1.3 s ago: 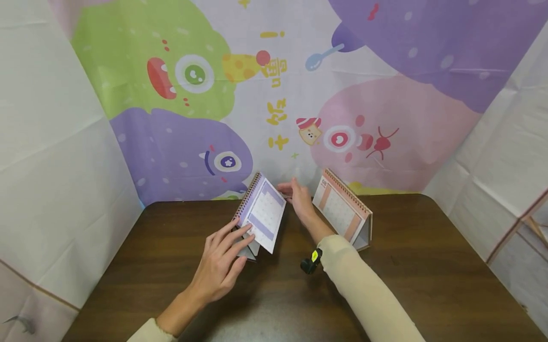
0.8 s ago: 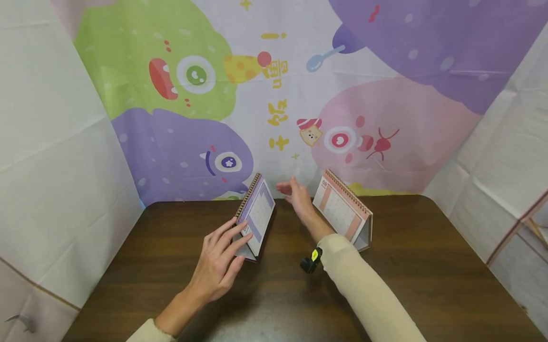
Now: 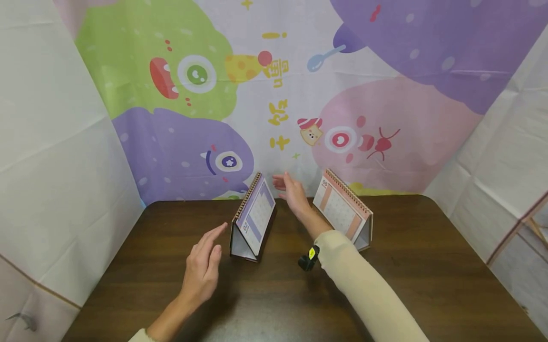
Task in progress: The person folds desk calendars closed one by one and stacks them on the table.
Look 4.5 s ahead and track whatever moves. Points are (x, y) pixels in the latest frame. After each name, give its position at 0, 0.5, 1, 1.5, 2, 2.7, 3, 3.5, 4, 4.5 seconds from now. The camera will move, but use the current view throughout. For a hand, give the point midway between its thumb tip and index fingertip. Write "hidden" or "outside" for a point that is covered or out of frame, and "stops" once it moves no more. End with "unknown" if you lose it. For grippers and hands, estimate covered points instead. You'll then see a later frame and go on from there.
right hand: (277, 175) (271, 175) (268, 175) (262, 178) stops

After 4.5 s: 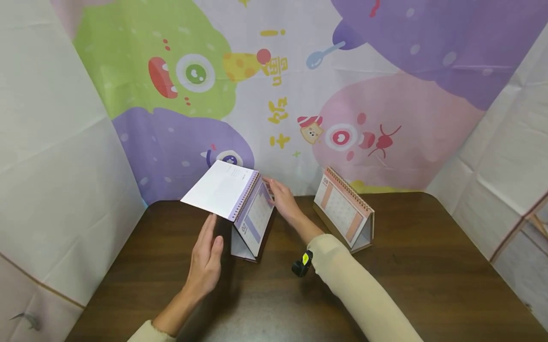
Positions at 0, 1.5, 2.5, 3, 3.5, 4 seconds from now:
brown 2027 desk calendar with purple pages: (250, 215) (250, 213) (254, 214) (258, 208) (259, 210) (262, 212)
left hand: (218, 222) (228, 219) (238, 224) (241, 228) (244, 233) (246, 235)
right hand: (264, 179) (267, 177) (281, 158) (286, 155) (288, 160) (288, 171)

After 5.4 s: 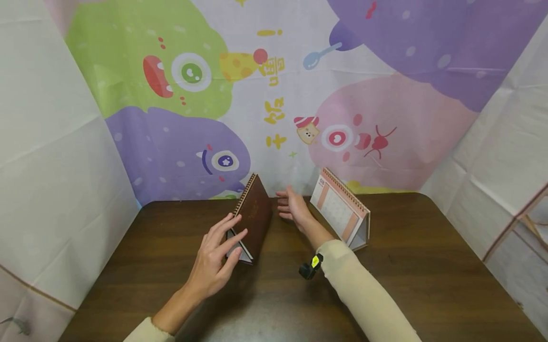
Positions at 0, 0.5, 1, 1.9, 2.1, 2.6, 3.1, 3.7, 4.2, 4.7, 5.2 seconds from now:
left hand: (242, 237) (232, 222) (226, 227) (236, 232) (237, 231) (233, 227) (227, 221) (222, 217) (221, 218) stops
right hand: (280, 189) (280, 181) (273, 178) stops

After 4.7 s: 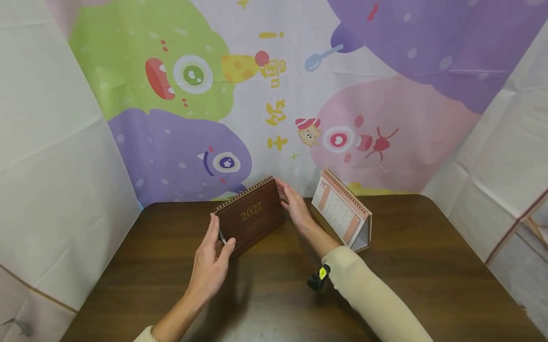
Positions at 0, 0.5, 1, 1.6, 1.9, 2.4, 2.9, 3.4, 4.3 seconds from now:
left hand: (226, 223) (225, 222) (224, 216) (223, 215) (224, 216) (225, 216) (223, 213) (223, 212) (214, 206)
right hand: (278, 180) (280, 182) (282, 185) (284, 186) (284, 183) (282, 183) (285, 187) (286, 190) (283, 192)

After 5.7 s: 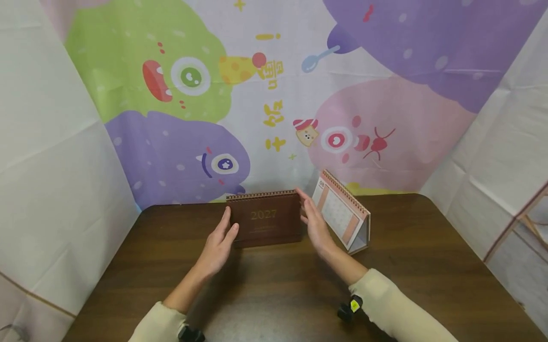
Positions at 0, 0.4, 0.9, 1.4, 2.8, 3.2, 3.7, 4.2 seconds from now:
brown 2027 desk calendar with purple pages: (265, 219) (273, 219) (280, 219) stops
left hand: (233, 212) (241, 214) (247, 214) (240, 209) (247, 209) (245, 208) stops
right hand: (299, 192) (307, 192) (313, 191) (317, 189) (314, 192) stops

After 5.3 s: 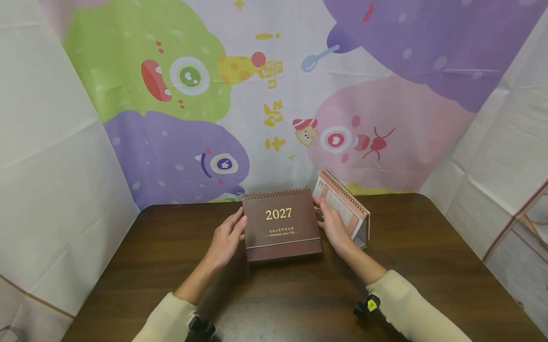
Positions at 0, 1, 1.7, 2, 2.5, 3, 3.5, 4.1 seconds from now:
brown 2027 desk calendar with purple pages: (281, 224) (283, 236) (285, 242) (286, 245) (286, 248) stops
left hand: (243, 210) (246, 216) (250, 219) (253, 222) (253, 224) (256, 225) (262, 228) (268, 235)
right hand: (313, 196) (308, 203) (308, 208) (306, 211) (306, 212) (303, 211) (292, 214) (283, 228)

